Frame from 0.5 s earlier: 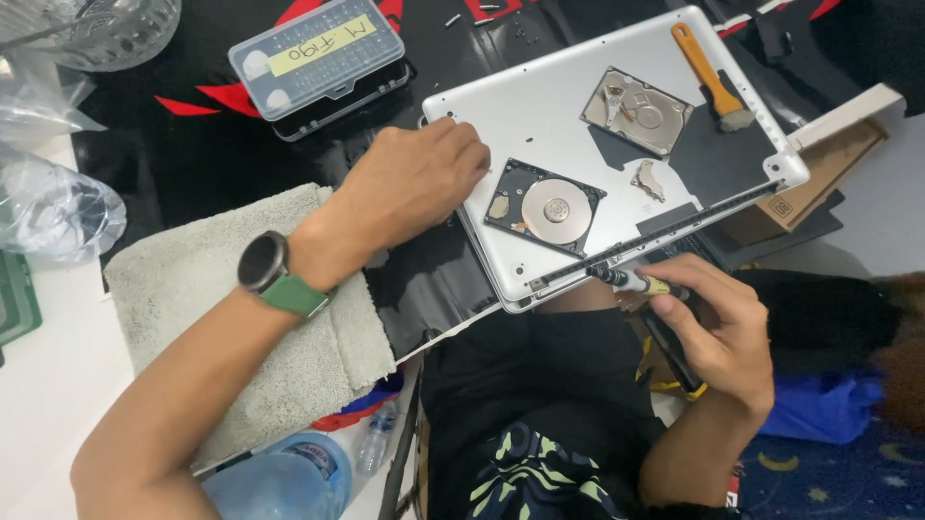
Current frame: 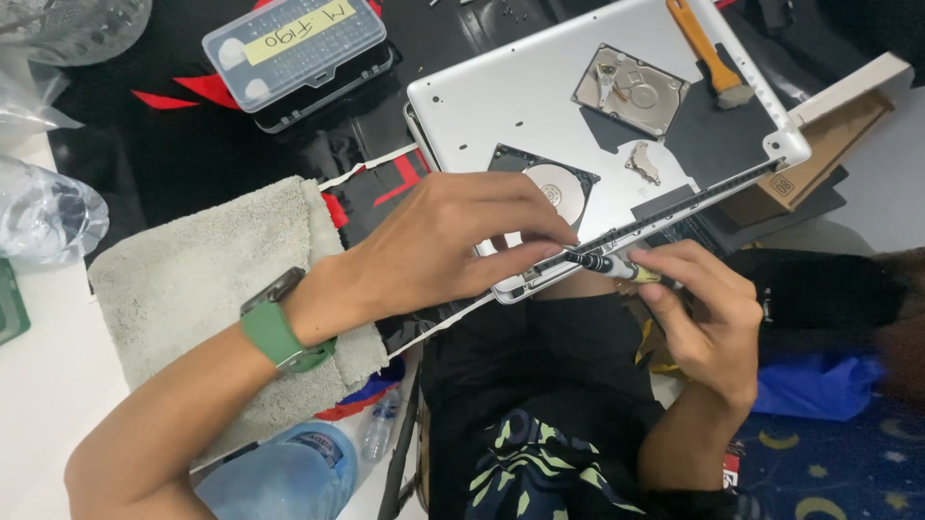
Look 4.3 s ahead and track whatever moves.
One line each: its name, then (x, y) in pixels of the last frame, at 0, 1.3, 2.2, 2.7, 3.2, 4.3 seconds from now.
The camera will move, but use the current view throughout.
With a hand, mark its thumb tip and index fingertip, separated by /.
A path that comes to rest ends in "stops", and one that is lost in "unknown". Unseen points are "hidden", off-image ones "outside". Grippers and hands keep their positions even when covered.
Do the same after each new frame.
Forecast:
black and silver precision screwdriver: (613, 267) (593, 271) hidden hidden hidden (400, 256)
left hand: (556, 259)/(575, 236) (553, 242)/(582, 218) (604, 348)/(591, 384) (607, 366)/(593, 398) (607, 378)/(595, 408) (518, 227)/(507, 232)
right hand: (642, 281)/(634, 256) (617, 295)/(626, 277) (353, 453)/(329, 407) (204, 517)/(137, 448) (572, 417)/(582, 418) (530, 164)/(517, 142)

